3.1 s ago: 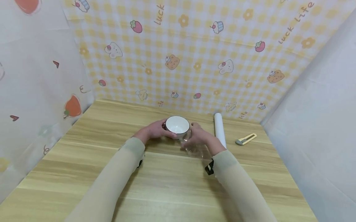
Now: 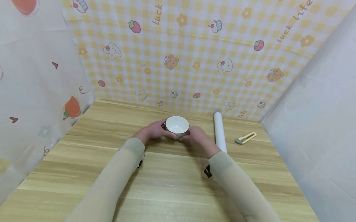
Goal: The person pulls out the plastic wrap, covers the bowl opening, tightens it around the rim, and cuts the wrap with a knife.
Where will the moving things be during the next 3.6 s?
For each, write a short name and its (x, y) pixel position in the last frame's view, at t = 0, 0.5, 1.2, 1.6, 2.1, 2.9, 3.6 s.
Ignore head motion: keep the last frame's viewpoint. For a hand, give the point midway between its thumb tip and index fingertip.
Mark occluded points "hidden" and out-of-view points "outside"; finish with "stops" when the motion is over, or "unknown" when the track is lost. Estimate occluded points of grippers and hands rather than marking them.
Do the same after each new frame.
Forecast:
right hand: (181, 140) (188, 139) (185, 133) stops

